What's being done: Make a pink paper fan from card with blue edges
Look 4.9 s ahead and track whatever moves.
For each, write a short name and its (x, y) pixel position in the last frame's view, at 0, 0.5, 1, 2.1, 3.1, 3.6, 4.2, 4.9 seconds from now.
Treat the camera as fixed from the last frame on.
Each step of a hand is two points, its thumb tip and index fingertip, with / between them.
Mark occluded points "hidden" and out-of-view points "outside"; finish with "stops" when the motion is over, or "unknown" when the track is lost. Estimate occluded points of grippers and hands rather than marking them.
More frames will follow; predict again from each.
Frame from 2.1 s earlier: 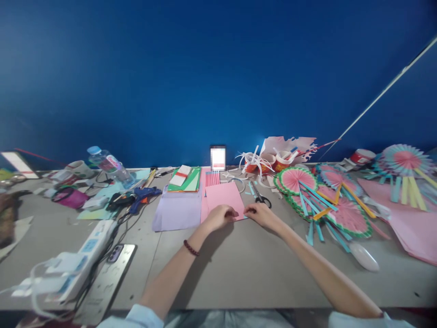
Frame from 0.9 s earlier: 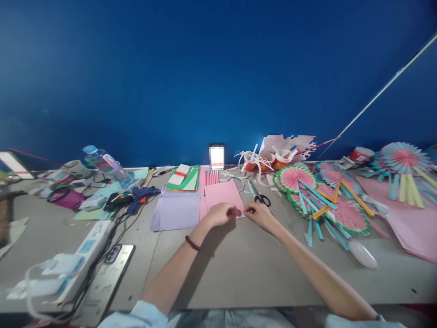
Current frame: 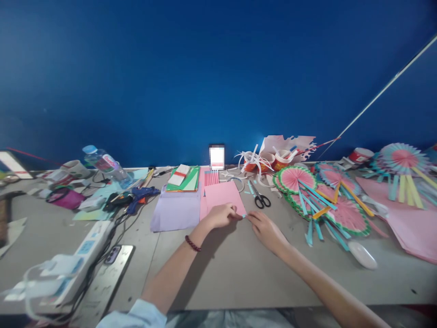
left hand: (237, 218)/(241, 221) (237, 218)/(242, 220) (237, 218)/(243, 219) (232, 218)/(231, 219) (233, 219)/(229, 220) (225, 220)/(224, 222) (219, 219)/(221, 222) (219, 218)/(220, 221)
right hand: (255, 222)/(245, 218) (256, 227)/(243, 219) (252, 230)/(241, 221) (251, 228)/(241, 219) (246, 231)/(237, 219) (245, 232)/(236, 220) stops

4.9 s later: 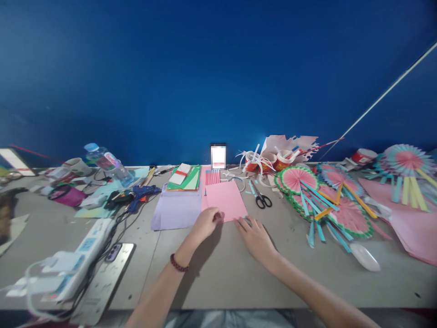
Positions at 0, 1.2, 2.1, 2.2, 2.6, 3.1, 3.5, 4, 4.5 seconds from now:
left hand: (220, 218)/(222, 221) (220, 219)/(219, 224) (223, 216)/(221, 219) (222, 217)/(221, 219) (221, 220)/(222, 219) (225, 238)/(230, 225) (226, 239)/(231, 229) (221, 225)/(225, 225) (223, 224)/(225, 224)
right hand: (247, 232)/(234, 221) (247, 233)/(232, 221) (246, 233)/(233, 222) (246, 233)/(233, 222) (247, 233)/(232, 222) (246, 233)/(232, 222) (245, 232)/(232, 221) (245, 229)/(236, 221) (242, 222)/(239, 222)

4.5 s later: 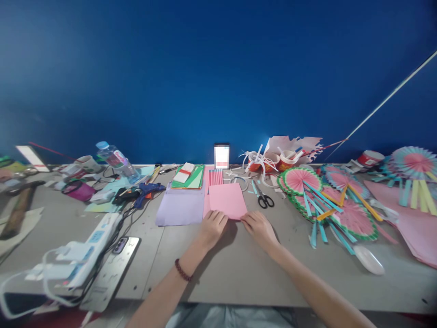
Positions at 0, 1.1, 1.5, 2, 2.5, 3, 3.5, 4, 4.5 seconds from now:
pink card with blue edges: (227, 200) (229, 201) (239, 197) (236, 200) (232, 200) stops
left hand: (225, 221)/(227, 221) (221, 217)/(224, 216) (228, 224)/(230, 212) (231, 226)/(238, 219) (226, 222)/(232, 217) (224, 219)/(227, 217) (230, 221)/(233, 219) (236, 219)/(240, 219) (239, 212)/(242, 215)
right hand: (243, 220)/(240, 220) (245, 218)/(243, 218) (247, 215)/(248, 216) (241, 220)/(241, 221) (256, 213)/(251, 208) (251, 215)/(247, 215) (249, 217)/(245, 219) (250, 216)/(246, 219) (249, 212)/(247, 214)

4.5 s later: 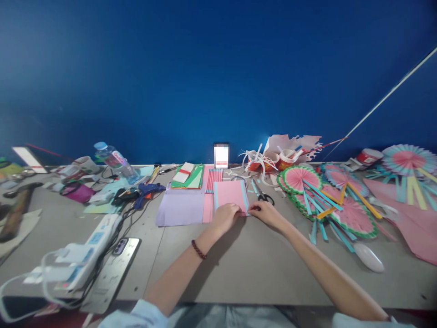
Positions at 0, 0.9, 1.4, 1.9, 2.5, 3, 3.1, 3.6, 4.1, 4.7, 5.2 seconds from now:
right hand: (250, 211)/(248, 213) (250, 211)/(248, 213) (250, 211)/(249, 213) (253, 213)/(249, 214) (257, 220)/(247, 216) (258, 222)/(247, 217) (258, 223)/(247, 217) (257, 224)/(246, 216) (258, 222)/(248, 214) (258, 224)/(247, 217) (253, 215)/(249, 214)

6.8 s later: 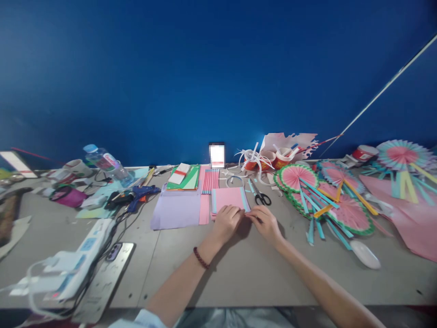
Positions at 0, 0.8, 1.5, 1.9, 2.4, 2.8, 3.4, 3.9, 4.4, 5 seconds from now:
pink card with blue edges: (229, 200) (230, 200) (233, 201) (232, 201) (235, 201) (235, 201) (237, 201) (238, 201) (237, 201) (241, 202)

